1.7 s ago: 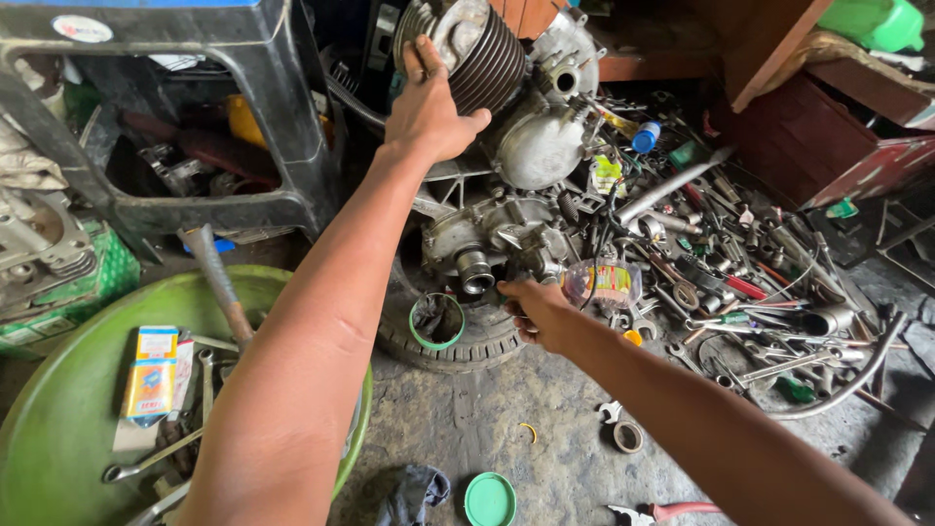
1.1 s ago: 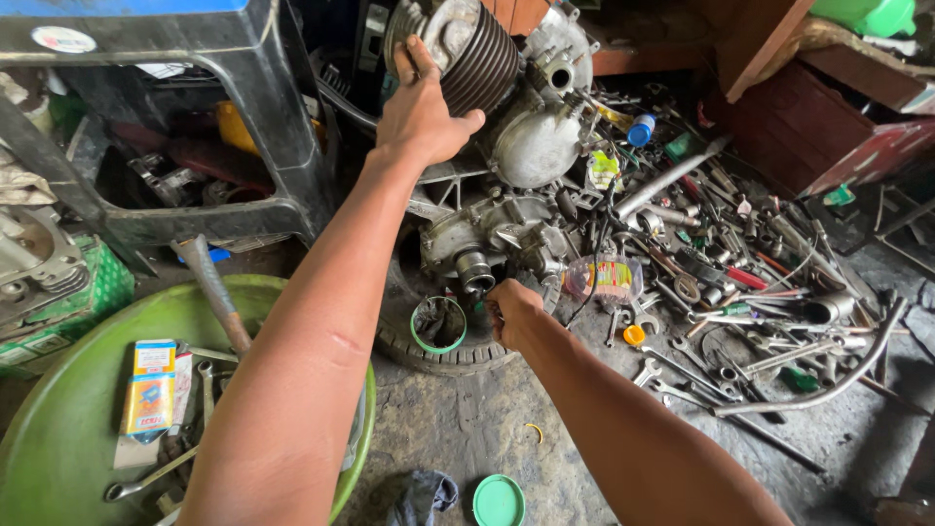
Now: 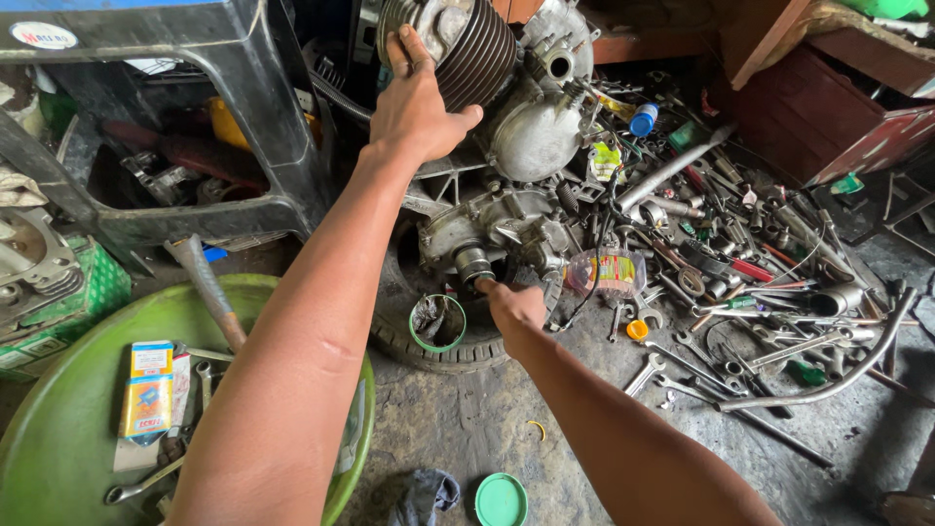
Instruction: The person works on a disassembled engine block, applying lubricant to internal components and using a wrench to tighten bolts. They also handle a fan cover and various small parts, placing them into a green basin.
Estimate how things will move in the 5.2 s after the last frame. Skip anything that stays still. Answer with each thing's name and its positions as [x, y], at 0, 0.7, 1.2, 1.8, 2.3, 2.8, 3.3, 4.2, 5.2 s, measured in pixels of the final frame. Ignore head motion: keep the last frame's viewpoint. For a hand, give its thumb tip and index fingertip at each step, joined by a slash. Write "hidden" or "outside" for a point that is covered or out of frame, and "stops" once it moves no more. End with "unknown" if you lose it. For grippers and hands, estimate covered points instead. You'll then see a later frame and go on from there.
left hand: [473, 110]/[395, 23] [471, 114]/[396, 26] [475, 115]/[398, 21] [475, 114]/[398, 21] [473, 114]/[400, 21] [472, 111]/[402, 15] [471, 99]/[401, 5] [475, 105]/[397, 5] [460, 108]/[385, 10]
right hand: [481, 286]/[500, 307] [483, 281]/[485, 295] [469, 283]/[467, 279] [476, 276]/[471, 275] [483, 273]/[486, 274] [499, 297]/[499, 303] [502, 324]/[485, 267] [557, 318]/[537, 296] [639, 280]/[639, 277]

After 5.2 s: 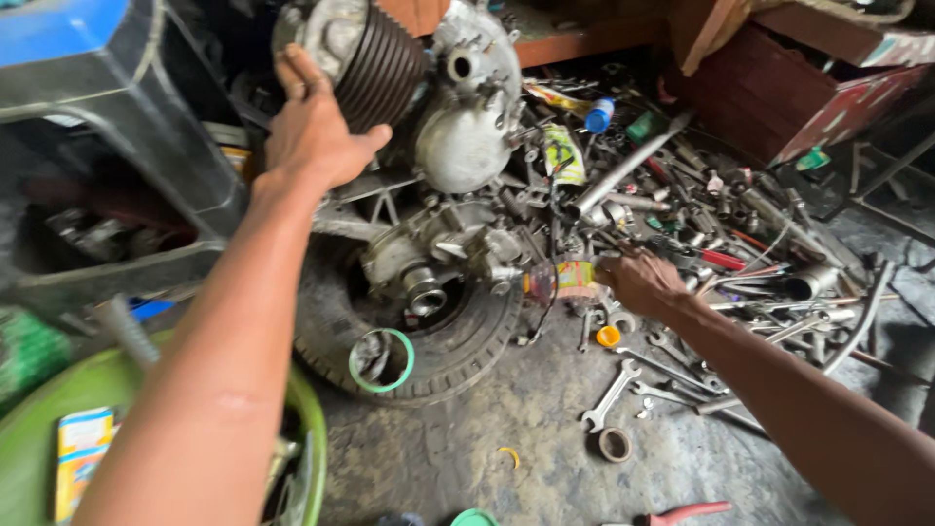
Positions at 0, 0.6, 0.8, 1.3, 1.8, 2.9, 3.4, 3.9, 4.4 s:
green-handled screwdriver: hidden [493, 358] [467, 335] [465, 323] [446, 319] [448, 316] [461, 320] [500, 333] [512, 350]
small dark green plug: hidden hidden hidden hidden hidden hidden [430, 300] [458, 306] [471, 318]
left hand: [379, 134]/[281, 41] [387, 111]/[293, 22] [386, 110]/[293, 25] [385, 114]/[292, 26] [383, 114]/[291, 24] [383, 107]/[287, 18] [385, 106]/[288, 19] [387, 102]/[289, 18] [388, 88]/[291, 13]
right hand: [603, 287]/[604, 283] [484, 372]/[489, 367] [468, 341]/[473, 341] [464, 325]/[466, 324] [444, 317]/[446, 323] [448, 318]/[452, 326] [463, 324]/[467, 332] [498, 335]/[499, 339] [508, 354]/[512, 359]

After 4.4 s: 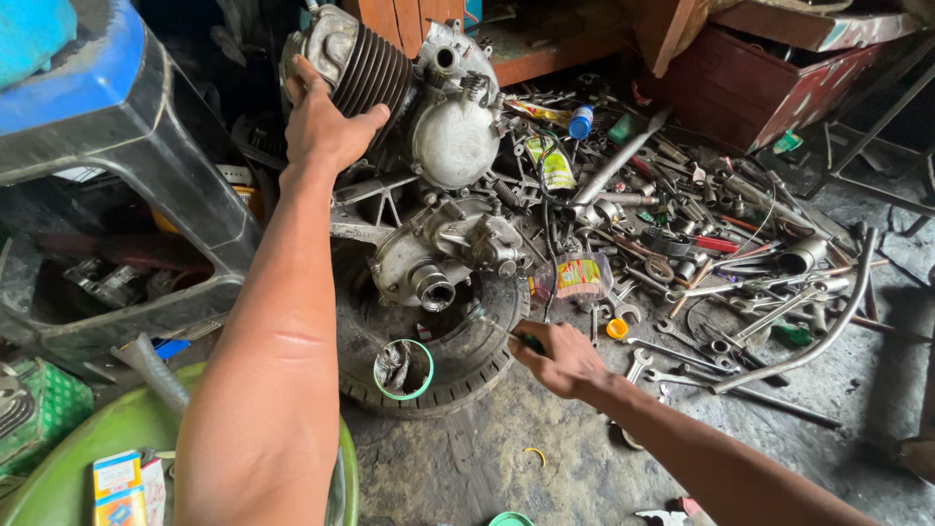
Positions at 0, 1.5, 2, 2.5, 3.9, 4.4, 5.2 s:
green-handled screwdriver: [517, 338] [513, 348] [481, 320] [462, 308] [453, 327] [559, 321] [541, 336]
small metal bushing: hidden hidden hidden hidden [411, 325] [463, 355] [548, 405]
small dark green plug: [476, 311] [462, 341] stops
right hand: [514, 344]/[519, 350] [519, 356]/[532, 344] [478, 327]/[477, 319] [458, 312]/[464, 309] [457, 338]/[449, 329] [561, 333]/[558, 322] [548, 346]/[554, 335]

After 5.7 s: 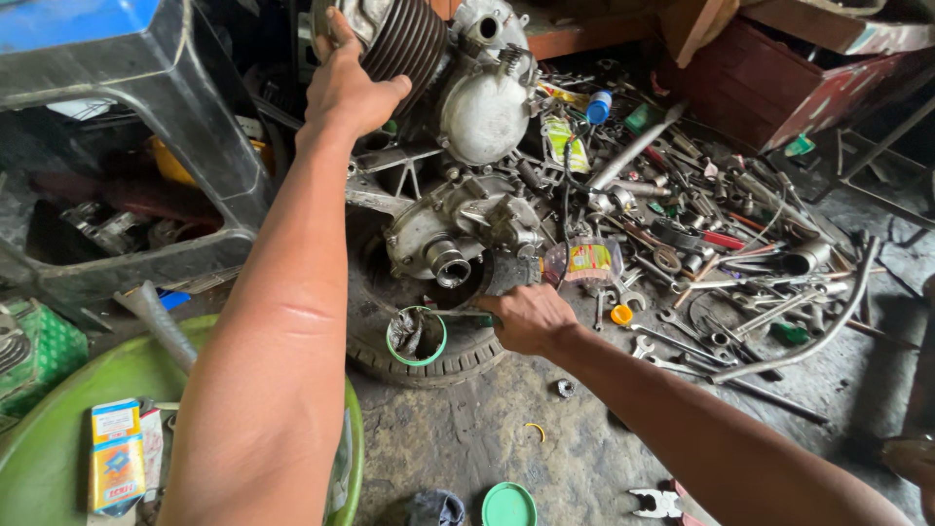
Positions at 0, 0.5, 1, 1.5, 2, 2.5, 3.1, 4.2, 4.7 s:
engine block with finned cylinder: [459, 126] [458, 127] [459, 126] [462, 125] [459, 126] [461, 126] [460, 126] [447, 149] [411, 174]
green-handled screwdriver: [476, 313] [475, 309] [457, 280] [470, 280] [462, 267] [457, 262] [455, 258] hidden [673, 360]
left hand: [398, 83]/[324, 6] [400, 83]/[328, 11] [401, 89]/[326, 8] [400, 86]/[331, 10] [400, 90]/[324, 8] [398, 91]/[326, 10] [399, 95]/[321, 11] [397, 144]/[301, 50] [308, 257]/[201, 177]
right hand: [504, 319]/[470, 300] [498, 329]/[484, 294] [456, 294]/[459, 267] [461, 292]/[480, 266] [453, 276]/[480, 245] [455, 273]/[476, 236] [451, 274]/[472, 233] [623, 317]/[620, 261] [610, 349]/[586, 307]

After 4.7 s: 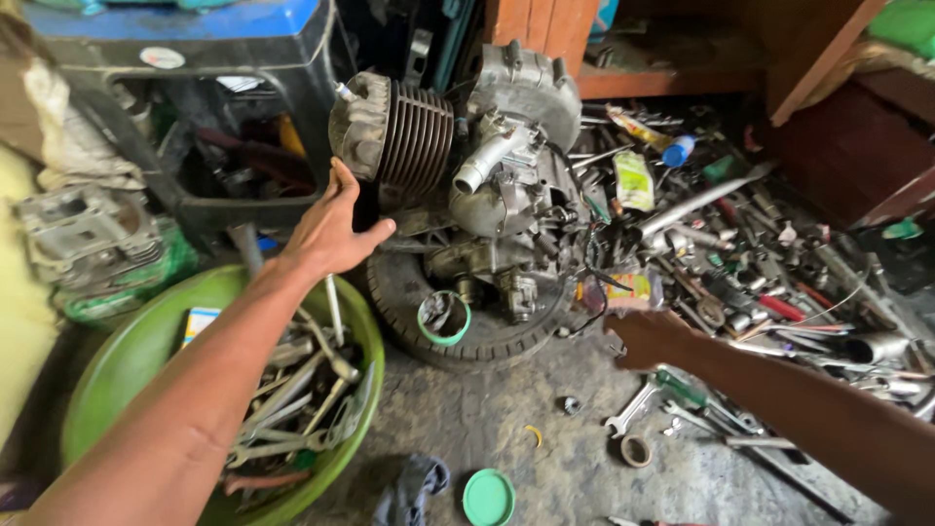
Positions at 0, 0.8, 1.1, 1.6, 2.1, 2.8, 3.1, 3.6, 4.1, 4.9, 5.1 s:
dark blue rag: [411, 491] [411, 491] [428, 507] [375, 356] [208, 365] [234, 362] [193, 381] [222, 362] [165, 394] [302, 474] [302, 474]
left hand: [387, 230]/[328, 156] [381, 505]/[386, 494] [397, 513]/[382, 497] [336, 332]/[333, 368] [164, 347]/[200, 347] [148, 332]/[175, 337] [157, 343]/[202, 359] [209, 332]/[217, 336] [187, 348]/[216, 354] outside outside
right hand: [618, 369]/[606, 329] [487, 403]/[479, 372] [479, 443]/[468, 410] [358, 354]/[353, 354] [229, 417]/[226, 354] [232, 415]/[213, 377] [224, 417]/[204, 348] [241, 395]/[244, 364] [208, 399]/[215, 379] [387, 372]/[376, 384] [327, 383]/[342, 379]

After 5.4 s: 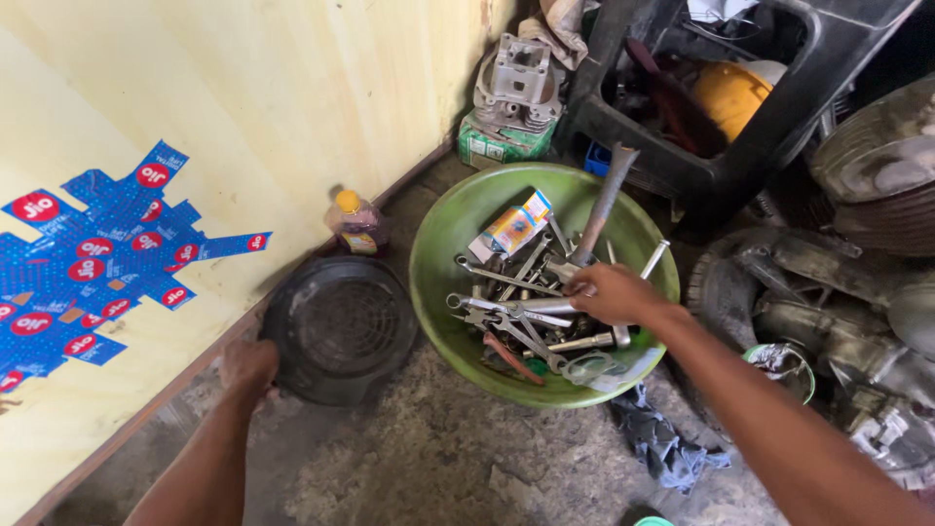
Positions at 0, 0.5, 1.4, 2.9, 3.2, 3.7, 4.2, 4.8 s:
black round fan cover: [340, 329] [356, 241] [430, 188] [430, 178] [419, 179] [423, 182] [430, 180] [436, 175]
left hand: [264, 347]/[252, 351] [212, 237]/[210, 232] [305, 156]/[304, 148] [313, 136]/[315, 126] [317, 138]/[318, 126] [329, 135]/[329, 124] stops
right hand: [576, 304]/[572, 292] [526, 279]/[517, 272] [509, 259]/[522, 233] [493, 262]/[508, 256] [496, 263]/[502, 255] [485, 274]/[488, 258] [482, 272]/[480, 262] [508, 235]/[508, 248]

